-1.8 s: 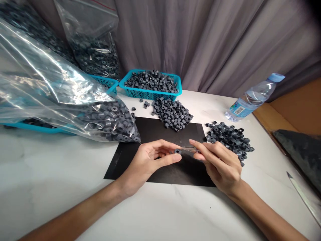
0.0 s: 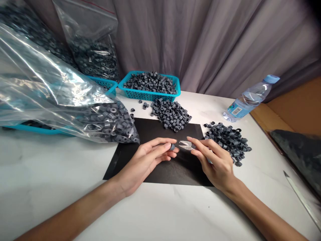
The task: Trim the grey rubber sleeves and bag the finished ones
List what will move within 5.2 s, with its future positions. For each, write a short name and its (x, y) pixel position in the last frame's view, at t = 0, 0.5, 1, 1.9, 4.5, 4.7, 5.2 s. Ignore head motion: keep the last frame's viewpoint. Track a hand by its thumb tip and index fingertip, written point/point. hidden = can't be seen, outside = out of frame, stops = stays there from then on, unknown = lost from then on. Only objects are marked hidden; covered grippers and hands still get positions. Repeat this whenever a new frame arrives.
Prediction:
pink thread snips: (190, 146) (188, 143) (186, 143) (185, 144) (182, 154) stops
clear zip bag of grey sleeves: (63, 99) (63, 99) (63, 99) (63, 99) (68, 95) (91, 99) (110, 103)
bunch of grey rubber sleeves: (171, 114) (171, 114) (171, 114) (171, 114) (156, 116) (156, 116) (161, 114)
left hand: (172, 144)/(176, 142) (174, 146)/(179, 144) (177, 151)/(180, 146) (176, 152)/(178, 146) unknown
right hand: (194, 151)/(189, 138) (193, 149)/(186, 137) (189, 147)/(185, 139) (183, 149)/(180, 140) (155, 130)/(154, 110) (155, 124)/(156, 113) (157, 117)/(157, 115)

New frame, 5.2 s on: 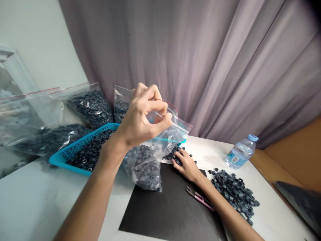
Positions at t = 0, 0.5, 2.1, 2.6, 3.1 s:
bunch of grey rubber sleeves: (178, 157) hidden hidden (154, 152) hidden
left hand: (172, 113)/(161, 123) (182, 131)/(177, 133) (185, 130)/(184, 129) (178, 143)/(176, 120) (167, 130)/(169, 119)
right hand: (174, 159)/(173, 157) (180, 150)/(178, 149) unknown

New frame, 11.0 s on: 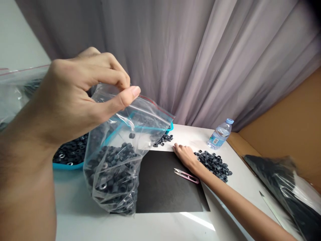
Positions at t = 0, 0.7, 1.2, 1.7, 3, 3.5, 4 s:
clear zip bag of grey sleeves: (119, 149) (109, 156) (101, 158) (104, 157) hidden hidden (99, 157)
handful of grey rubber sleeves: (163, 140) (163, 140) (163, 140) (163, 140) (160, 140) (165, 135) (172, 128)
left hand: (138, 88)/(125, 104) (133, 88)/(125, 102) (127, 93)/(117, 103) (130, 93)/(123, 101) unknown
right hand: (173, 154)/(174, 148) (129, 94)/(142, 98) unknown

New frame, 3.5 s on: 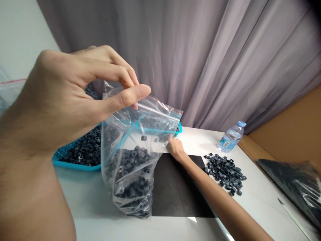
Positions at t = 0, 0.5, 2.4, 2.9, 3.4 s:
handful of grey rubber sleeves: (176, 137) (186, 129) hidden hidden hidden

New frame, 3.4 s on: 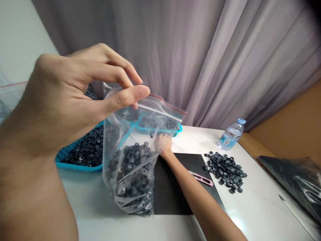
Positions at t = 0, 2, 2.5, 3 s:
clear zip bag of grey sleeves: (134, 151) (142, 150) (131, 155) (129, 155)
left hand: (149, 93)/(139, 104) (164, 98)/(156, 107) (163, 101)/(154, 109) (161, 96)/(150, 99)

